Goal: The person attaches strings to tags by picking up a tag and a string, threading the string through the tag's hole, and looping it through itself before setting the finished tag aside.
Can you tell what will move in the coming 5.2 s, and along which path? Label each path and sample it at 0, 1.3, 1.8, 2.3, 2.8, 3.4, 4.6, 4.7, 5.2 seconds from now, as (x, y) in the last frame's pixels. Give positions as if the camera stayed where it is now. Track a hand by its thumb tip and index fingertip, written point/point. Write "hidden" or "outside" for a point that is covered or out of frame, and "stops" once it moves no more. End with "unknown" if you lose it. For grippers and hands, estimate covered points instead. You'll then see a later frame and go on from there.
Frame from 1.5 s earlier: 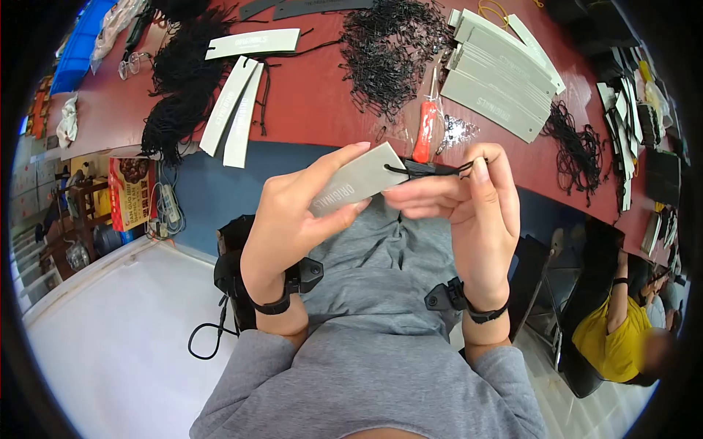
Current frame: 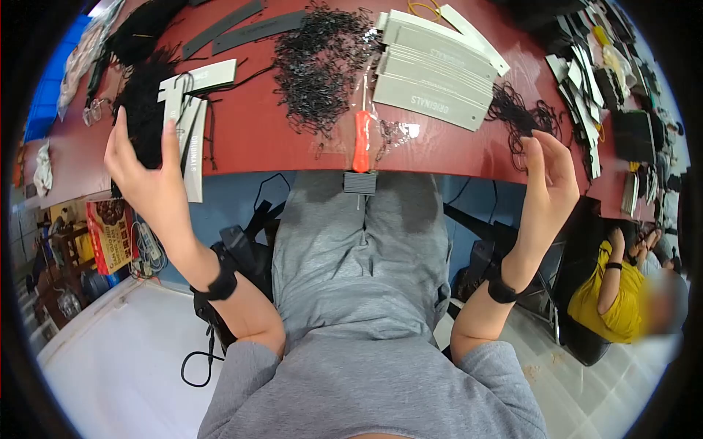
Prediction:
grey ORIGINALS paper tag: (431, 104) (432, 102) (445, 201) (354, 219) (358, 204) (358, 193) stops
black string: hidden hidden hidden hidden hidden hidden (455, 219) (394, 214) (349, 213)
left hand: (169, 121)/(124, 106) (281, 155)/(274, 130) (323, 191)/(320, 161) (348, 222)/(354, 214) (346, 202)/(347, 198) (348, 204)/(338, 217) (382, 247)/(369, 204) (387, 249)/(378, 207) (331, 227)/(338, 228)
right hand: (532, 141)/(532, 133) (475, 126)/(488, 112) (495, 194)/(557, 170) (368, 219)/(371, 198) (402, 193)/(410, 179) (519, 141)/(526, 144) (471, 215)/(456, 209) (433, 212)/(418, 209) (371, 208)/(379, 191)

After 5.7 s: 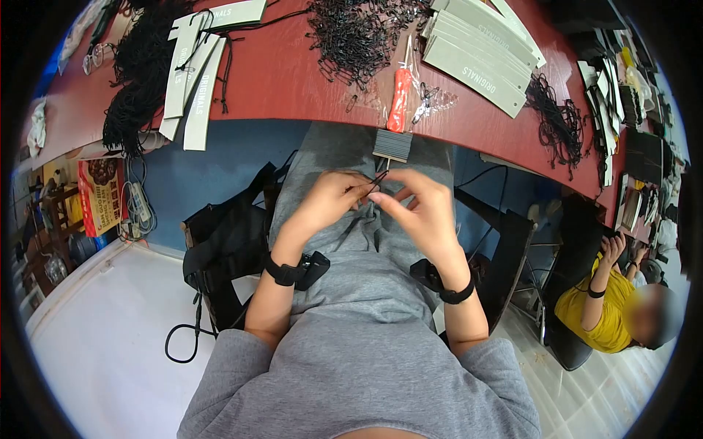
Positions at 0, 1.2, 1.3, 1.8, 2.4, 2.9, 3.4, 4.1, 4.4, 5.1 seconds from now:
grey ORIGINALS paper tag: (390, 158) (390, 158) (390, 158) (389, 158) (390, 158) (389, 167) (371, 207) hidden hidden (334, 239)
black string: (376, 182) (380, 175) (381, 176) (381, 175) (382, 175) (388, 175) (382, 221) (374, 205) (377, 201) (385, 200)
left hand: (369, 185)/(372, 190) (363, 163)/(361, 157) (363, 165)/(363, 158) (367, 176)/(368, 163) (377, 167)/(369, 151) (380, 175)/(370, 165) (360, 214)/(378, 201) (367, 222)/(369, 214) (370, 226)/(365, 217) (361, 217)/(358, 214)
right hand: (378, 196)/(385, 180) (384, 176)/(374, 164) (384, 176)/(376, 162) (383, 179)/(376, 170) (383, 176)/(374, 171) (383, 177)/(375, 171) (390, 242)/(374, 249) (394, 192)/(389, 186) (392, 180)/(388, 185) (427, 168)/(405, 188)

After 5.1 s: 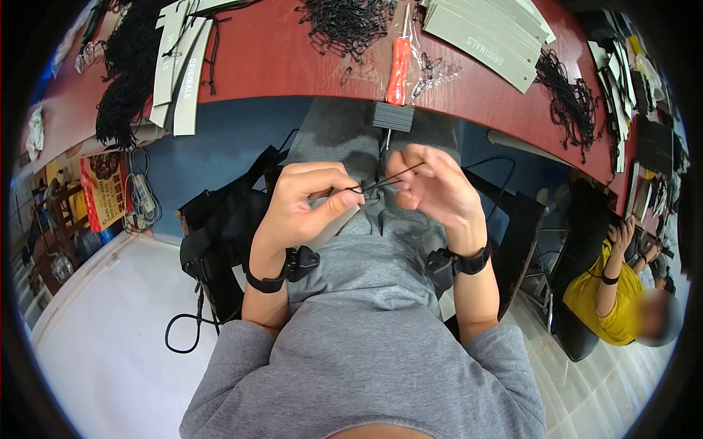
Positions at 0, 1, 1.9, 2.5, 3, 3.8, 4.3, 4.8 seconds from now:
grey ORIGINALS paper tag: (333, 223) (331, 203) (228, 112) (167, 58) stops
black string: (387, 180) (407, 176) outside outside outside hidden hidden hidden
grey ORIGINALS paper tag: (480, 50) (480, 50) (480, 50) (489, 57) (389, 171) (391, 133) stops
black string: hidden hidden hidden hidden hidden hidden (584, 96) (572, 115)
left hand: (360, 198)/(358, 195) (359, 204)/(350, 198) outside (350, 71)/(333, 29) (381, 192)/(381, 163) (371, 141)/(332, 121) (335, 131)/(317, 108) (331, 126)/(338, 120)
right hand: (432, 145)/(408, 166) (477, 150)/(469, 156) (522, 89)/(545, 67) (513, 105)/(539, 84) (398, 169)/(400, 120) (562, 109)/(572, 107) (589, 97)/(593, 97) (628, 149)/(612, 121)

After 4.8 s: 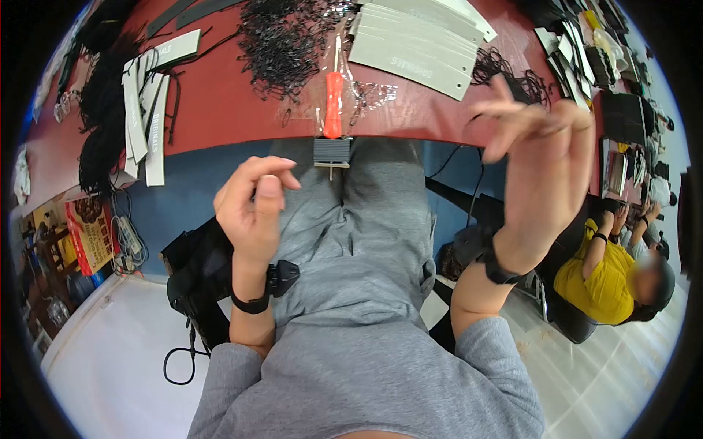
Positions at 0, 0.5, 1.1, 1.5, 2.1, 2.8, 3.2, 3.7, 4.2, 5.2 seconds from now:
grey ORIGINALS paper tag: (332, 165) (332, 165) (333, 165) (333, 164) (336, 172) hidden hidden hidden (307, 254) (292, 269)
black string: (494, 115) (341, 189) (349, 184) (351, 179) (354, 182) (344, 212) (330, 208) (323, 206) (331, 212) (375, 205)
left hand: (273, 169)/(282, 160) (326, 206)/(325, 198) (321, 172)/(315, 168) (316, 172)/(307, 163) (332, 184)/(324, 174) (326, 224)/(338, 214) (331, 246)/(329, 236) (325, 250)/(323, 240) (316, 228)/(310, 222) (315, 270)/(314, 243)
right hand: (563, 134)/(541, 109) (357, 191)/(357, 187) (360, 192)/(352, 186) (365, 180)/(358, 175) (364, 182)/(356, 176) (350, 212)/(344, 207) (332, 194)/(331, 186) (326, 187)/(324, 178) (329, 230)/(318, 213) (425, 171)/(430, 169)

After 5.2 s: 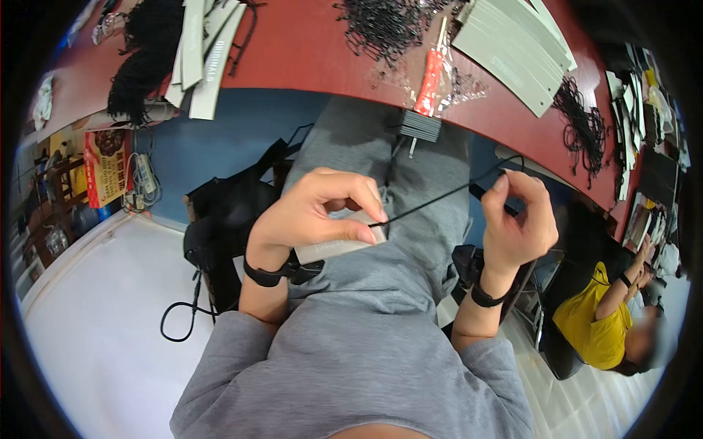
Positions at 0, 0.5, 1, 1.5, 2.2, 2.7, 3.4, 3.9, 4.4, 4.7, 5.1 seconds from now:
grey ORIGINALS paper tag: (338, 241) (195, 69) (187, 45) stops
black string: (445, 195) outside outside stops
grey ORIGINALS paper tag: (504, 70) (504, 70) (504, 70) (534, 96) (402, 172) (402, 150) (406, 146) (409, 143) (410, 143) stops
black string: hidden hidden hidden hidden hidden (590, 134) (637, 145) (543, 143) (409, 157) stops
left hand: (372, 249)/(377, 220) (164, 13)/(145, 10) (357, 70)/(355, 48) (402, 108)/(405, 82) (395, 167)/(403, 162) (392, 149)/(396, 143) (402, 150)/(398, 143) (404, 144)/(395, 134) (402, 146)/(393, 137) (399, 142)/(391, 132) (394, 140)/(390, 129)
right hand: (499, 176)/(509, 175) (470, 159)/(490, 132) (568, 130)/(587, 123) (573, 136)/(600, 142) (548, 154)/(555, 139) (579, 122)/(592, 119) (659, 160)/(652, 145) (680, 203)/(671, 193) (411, 167)/(437, 160) (411, 161)/(433, 158) (412, 161)/(434, 158)

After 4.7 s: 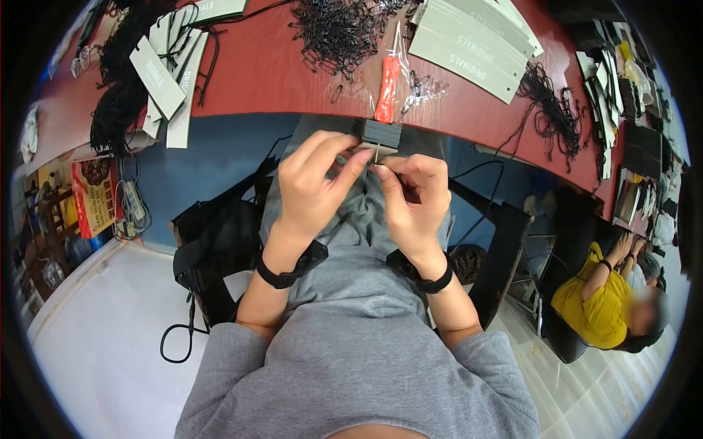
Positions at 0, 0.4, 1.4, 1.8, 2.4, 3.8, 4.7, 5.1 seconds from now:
grey ORIGINALS paper tag: (378, 148) (379, 147) hidden hidden (346, 252) (338, 240) (344, 261) (341, 245)
black string: (377, 164) (376, 164) (375, 178) (369, 195) (357, 202) (388, 176) (368, 198) (410, 203)
left hand: (364, 151)/(355, 142) (358, 150)/(352, 140) (365, 209)/(378, 194) (365, 217)/(364, 202) (353, 210)/(349, 218) (372, 195)/(359, 202) (367, 215)/(366, 201) (382, 228)/(366, 203)
right hand: (379, 168)/(399, 162) (380, 167)/(401, 162) (376, 217)/(383, 154) (377, 173)/(382, 163) (393, 180)/(391, 211) (418, 174)/(423, 171) (374, 217)/(371, 196) (492, 170)/(481, 170)

